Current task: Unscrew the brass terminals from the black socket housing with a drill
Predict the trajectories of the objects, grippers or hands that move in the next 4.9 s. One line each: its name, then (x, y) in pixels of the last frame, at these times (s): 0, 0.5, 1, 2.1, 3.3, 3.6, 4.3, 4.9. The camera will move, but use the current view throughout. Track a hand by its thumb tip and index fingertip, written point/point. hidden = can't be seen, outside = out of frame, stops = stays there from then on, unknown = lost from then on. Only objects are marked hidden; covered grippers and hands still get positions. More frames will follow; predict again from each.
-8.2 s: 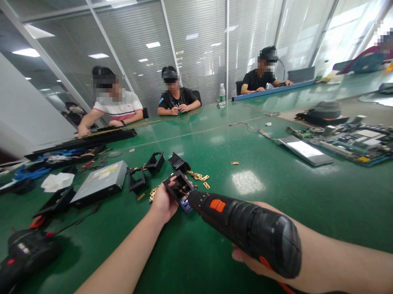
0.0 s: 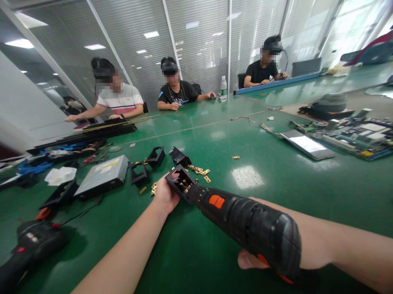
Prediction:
black and orange cordless drill: (245, 225) (244, 230) (245, 228) hidden (243, 231) stops
right hand: (249, 266)/(262, 257) (250, 265)/(262, 252) (247, 269)/(232, 237) unknown

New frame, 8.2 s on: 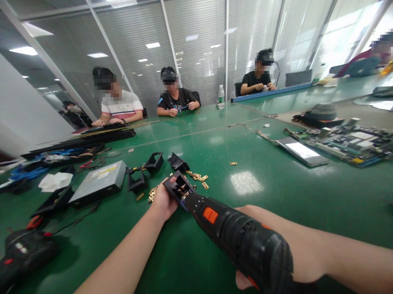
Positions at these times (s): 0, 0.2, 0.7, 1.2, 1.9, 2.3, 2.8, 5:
black and orange cordless drill: (238, 243) (238, 243) (238, 243) (239, 243) (239, 242) (240, 238) (240, 239) (243, 232)
right hand: (247, 280)/(252, 261) (250, 280)/(253, 268) (248, 282)/(254, 269) (250, 284)/(251, 277) (250, 289)/(253, 269) (250, 287)/(255, 255) (249, 287)/(253, 256) (252, 290)/(232, 244)

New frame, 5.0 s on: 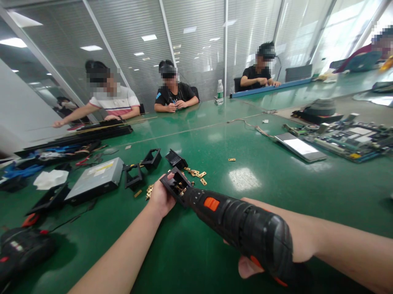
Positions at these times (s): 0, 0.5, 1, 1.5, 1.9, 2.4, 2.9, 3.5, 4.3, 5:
black and orange cordless drill: (239, 228) (240, 223) (239, 226) (240, 229) (239, 231) (238, 235) (237, 241) stops
right hand: (248, 285)/(228, 240) (245, 289)/(254, 261) (242, 289)/(251, 267) (249, 286)/(236, 246) (252, 290)/(253, 253) outside/(251, 267) outside/(248, 288) (253, 291)/(256, 273) (254, 288)/(256, 271) (252, 291)/(254, 267)

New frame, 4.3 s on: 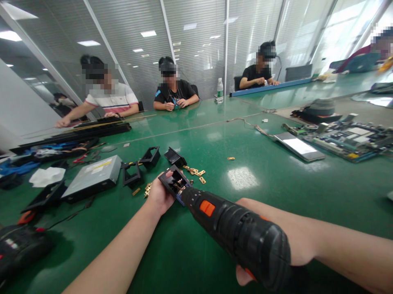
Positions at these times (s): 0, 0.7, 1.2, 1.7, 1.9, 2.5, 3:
right hand: (252, 286)/(254, 269) (250, 289)/(252, 265) (253, 293)/(254, 262) outside/(251, 266) (251, 285)/(255, 259) outside/(239, 247) (247, 284)/(244, 260)

